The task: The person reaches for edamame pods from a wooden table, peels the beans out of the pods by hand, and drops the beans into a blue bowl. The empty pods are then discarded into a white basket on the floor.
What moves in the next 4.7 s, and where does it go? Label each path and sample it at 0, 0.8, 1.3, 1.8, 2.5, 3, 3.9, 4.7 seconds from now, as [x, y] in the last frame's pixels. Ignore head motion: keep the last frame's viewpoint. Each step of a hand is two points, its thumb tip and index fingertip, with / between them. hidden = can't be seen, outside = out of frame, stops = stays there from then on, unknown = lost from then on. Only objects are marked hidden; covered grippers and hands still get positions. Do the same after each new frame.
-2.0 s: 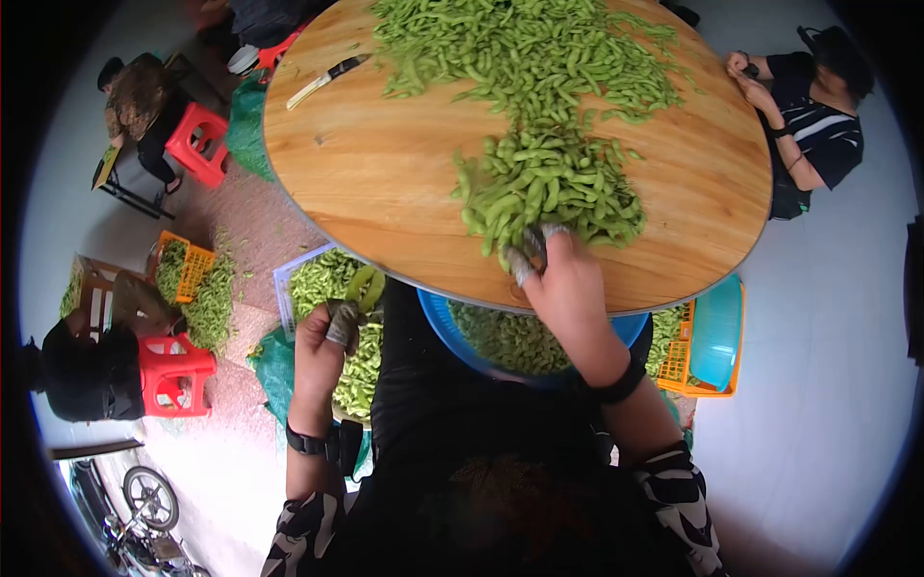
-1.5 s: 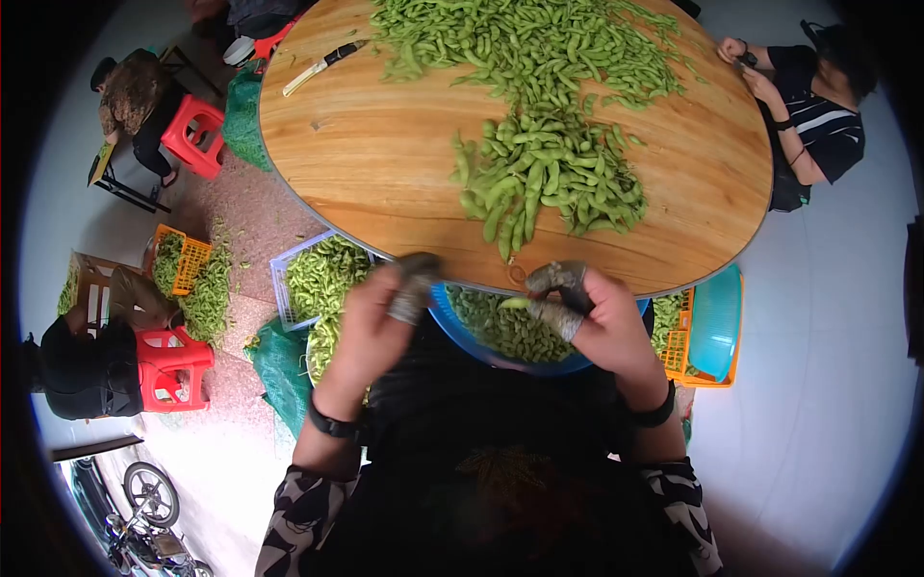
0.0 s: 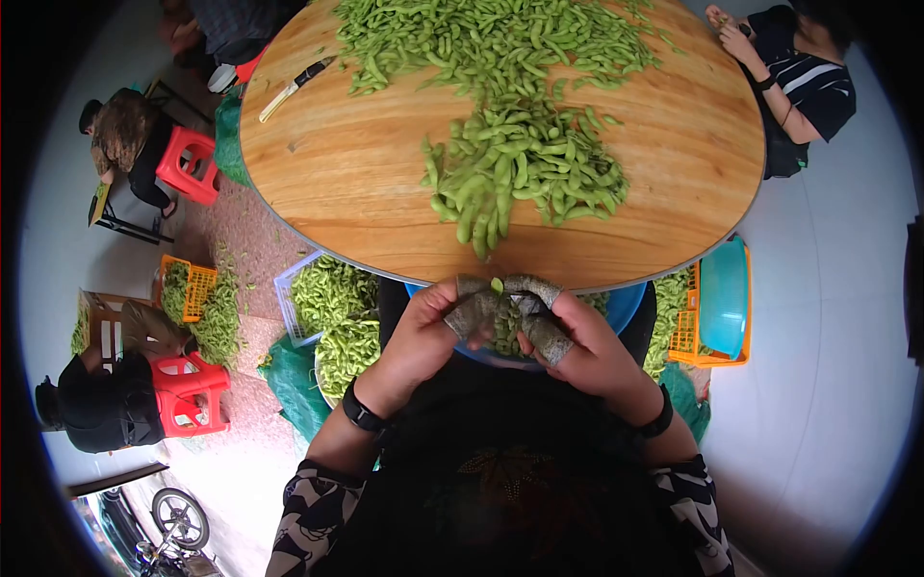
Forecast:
small black-handled knife: [528, 304] [533, 307] [574, 368] [566, 357] [536, 312] [511, 239] [545, 249] [533, 305]
green edamame pod: [498, 287] [509, 297] [516, 317] [522, 308] [456, 326] hidden hidden hidden
green edamame pod: hidden hidden hidden hidden hidden hidden [507, 235] [508, 290]
left hand: [485, 304]/[497, 302] [492, 323]/[500, 304] [490, 326]/[506, 317] [506, 327]/[516, 318] [448, 307]/[465, 305] [370, 327]/[360, 308] [464, 310]/[465, 282] [493, 324]/[499, 307]
right hand: [534, 332]/[510, 291] [533, 330]/[517, 282] [547, 327]/[520, 319] [544, 326]/[525, 301] [519, 310]/[522, 268] [505, 256]/[515, 233] [522, 268]/[527, 244] [541, 338]/[519, 302]

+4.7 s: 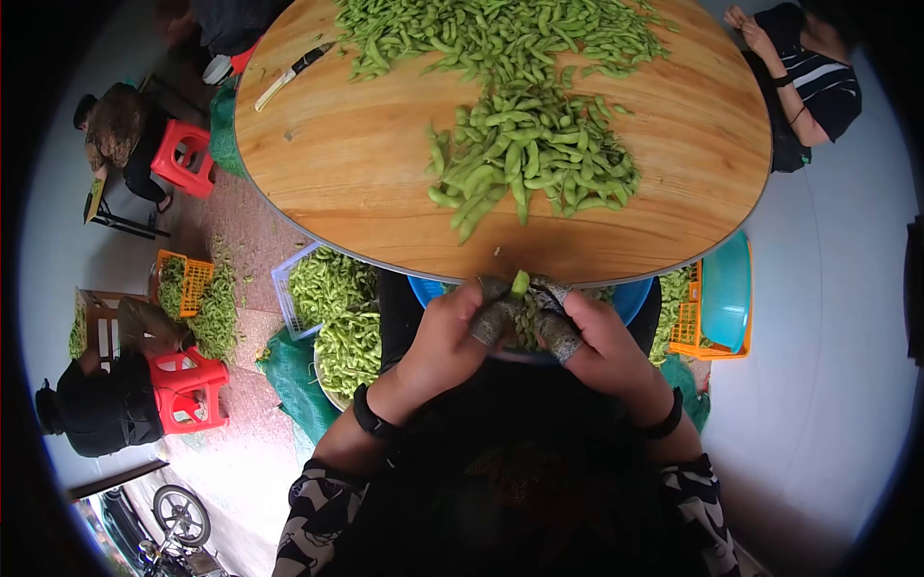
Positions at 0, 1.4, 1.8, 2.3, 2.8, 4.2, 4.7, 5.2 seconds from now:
small black-handled knife: [546, 300] hidden [568, 303] [572, 284] [575, 292] [549, 294] [558, 296] [560, 304]
green edamame pod: [520, 284] [524, 318] [524, 297] [529, 301] [523, 294] hidden hidden hidden
green edamame pod: hidden hidden hidden hidden hidden [518, 270] [532, 286] [526, 318]
left hand: [504, 319]/[510, 301] [506, 346]/[507, 355] [498, 321]/[503, 315] [519, 318]/[524, 312] [502, 315]/[519, 298] [512, 304]/[523, 307] [529, 319]/[538, 317] [511, 329]/[506, 357]
right hand: [554, 334]/[532, 296] [538, 334]/[544, 304] [551, 322]/[559, 302] [540, 310]/[534, 302] [539, 310]/[548, 284] [555, 321]/[543, 270] [563, 324]/[543, 283] [561, 328]/[533, 320]

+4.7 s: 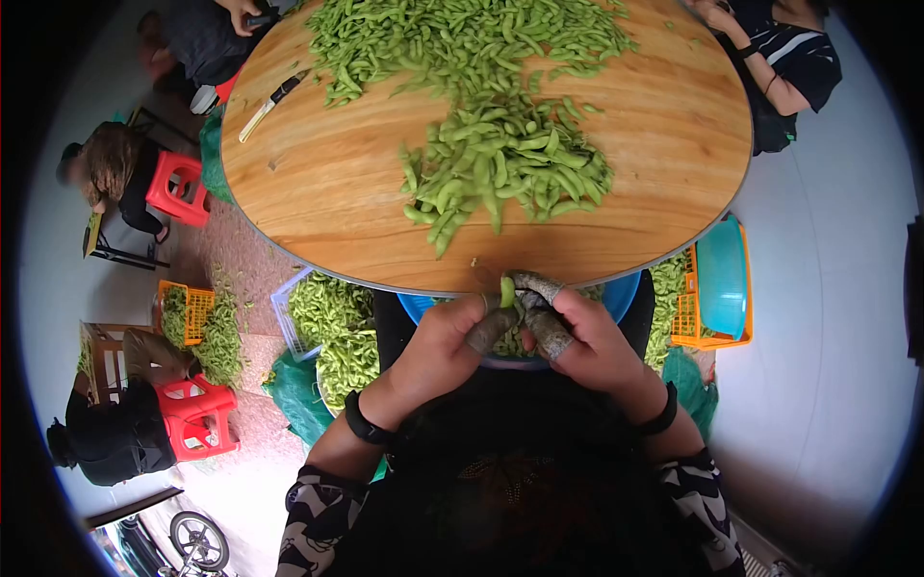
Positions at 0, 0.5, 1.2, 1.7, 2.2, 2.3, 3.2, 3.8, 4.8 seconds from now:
small black-handled knife: [533, 301] [535, 309] [538, 320] [533, 328] [533, 308] [531, 309] [574, 261] [542, 298] [560, 304]
green edamame pod: [507, 293] [500, 326] [512, 304] [505, 340] [509, 296] [506, 297] hidden hidden hidden
green edamame pod: hidden hidden hidden hidden hidden hidden [534, 252] [518, 283] [520, 310]
left hand: [506, 325]/[515, 324] [486, 337]/[485, 364] [512, 333]/[502, 321] [481, 354]/[505, 349] [488, 338]/[503, 326] [494, 339]/[505, 338] [454, 327]/[456, 304] [509, 321]/[516, 300] [497, 330]/[504, 345]
right hand: [540, 328]/[516, 289] [535, 332]/[507, 326] [534, 335]/[515, 318] [523, 348]/[535, 326] [524, 321]/[523, 293] [527, 322]/[525, 293] [567, 270]/[568, 246] [548, 327]/[529, 278] [538, 330]/[524, 309]

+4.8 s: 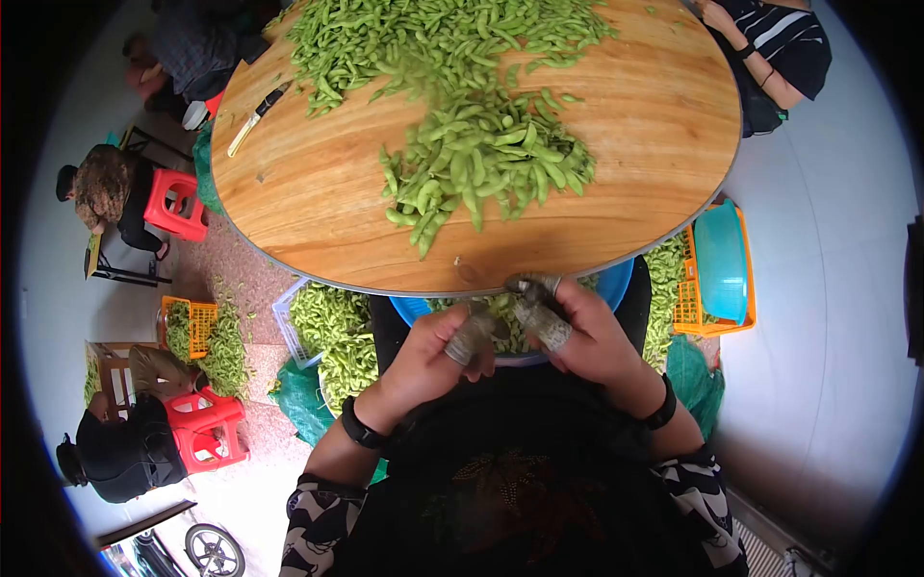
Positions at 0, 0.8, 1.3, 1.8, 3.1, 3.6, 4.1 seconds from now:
small black-handled knife: [543, 299] [537, 303] [521, 320] [534, 291] [535, 306] [526, 321] [563, 264]
green edamame pod: [502, 306] [500, 318] [500, 336] [496, 318] [506, 351] [494, 342] [388, 346]
left hand: [480, 328]/[489, 342] [479, 322]/[484, 345] [478, 342]/[486, 359] [487, 323]/[498, 314] [479, 340]/[484, 343] [490, 353]/[488, 350] [364, 344]/[368, 341]
right hand: [522, 326]/[507, 305] [527, 318]/[537, 298] [514, 334]/[518, 310] [512, 314]/[508, 304] [522, 323]/[531, 300] [503, 339]/[512, 318] [532, 269]/[539, 244]

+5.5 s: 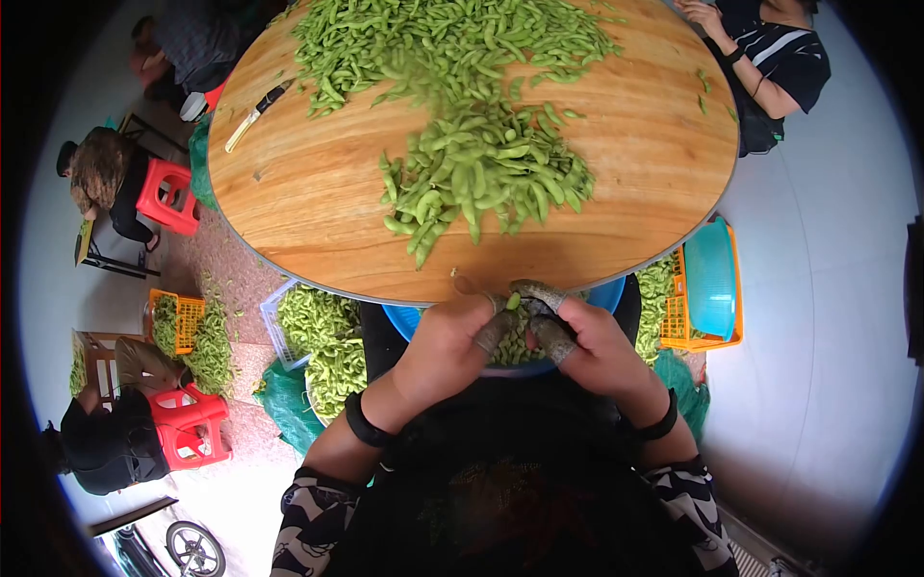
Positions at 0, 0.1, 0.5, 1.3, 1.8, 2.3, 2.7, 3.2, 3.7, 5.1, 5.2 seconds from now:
small black-handled knife: [540, 310] [538, 308] [529, 325] [531, 326] [532, 307] [545, 266] [561, 228] [547, 319] [514, 321] stops
green edamame pod: [513, 301] [512, 307] [505, 320] [494, 320] [494, 303] [428, 302] hidden hidden hidden hidden hidden
green edamame pod: hidden hidden hidden hidden hidden hidden [540, 213] [501, 318] [492, 317] [488, 310] [481, 306]
left hand: [495, 324]/[513, 317] [495, 319]/[504, 307] [498, 340]/[496, 329] [460, 353]/[477, 331] [462, 342]/[469, 326] [419, 329]/[418, 302] [340, 358]/[326, 340] [485, 339]/[492, 342] [472, 339]/[484, 318] [478, 328]/[479, 320] [481, 329]/[486, 324]
right hand: [540, 332]/[520, 292] [537, 325]/[519, 287] [524, 340]/[504, 319] [510, 345]/[515, 306] [514, 321]/[517, 292] [537, 278]/[540, 249] [545, 238]/[556, 221] [520, 341]/[518, 307] [513, 343]/[490, 302] [511, 339]/[491, 313] [506, 342]/[488, 316]

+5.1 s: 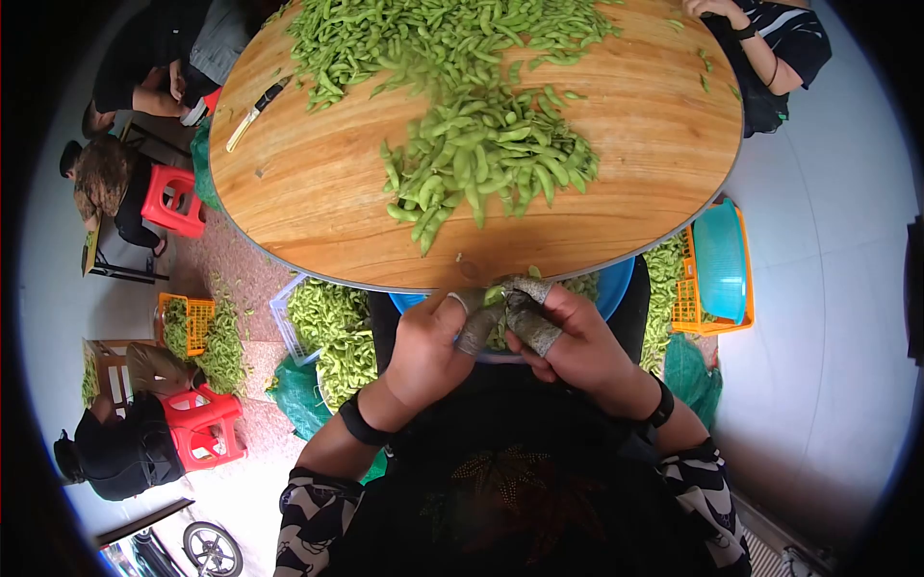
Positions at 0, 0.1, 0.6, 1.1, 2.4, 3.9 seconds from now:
small black-handled knife: [524, 303] [519, 302] [526, 317] [532, 330] [538, 306] [540, 310]
green edamame pod: [494, 294] [487, 290] [504, 311] [503, 318] [509, 311] [503, 319]
left hand: [485, 313]/[485, 305] [488, 314]/[493, 309] [486, 324]/[491, 336] [483, 336]/[490, 335] [468, 353]/[472, 343] [486, 340]/[498, 336]
right hand: [518, 323]/[497, 297] [514, 326]/[494, 300] [530, 334]/[510, 324] [524, 342]/[523, 320] [515, 321]/[510, 323] [510, 349]/[514, 330]

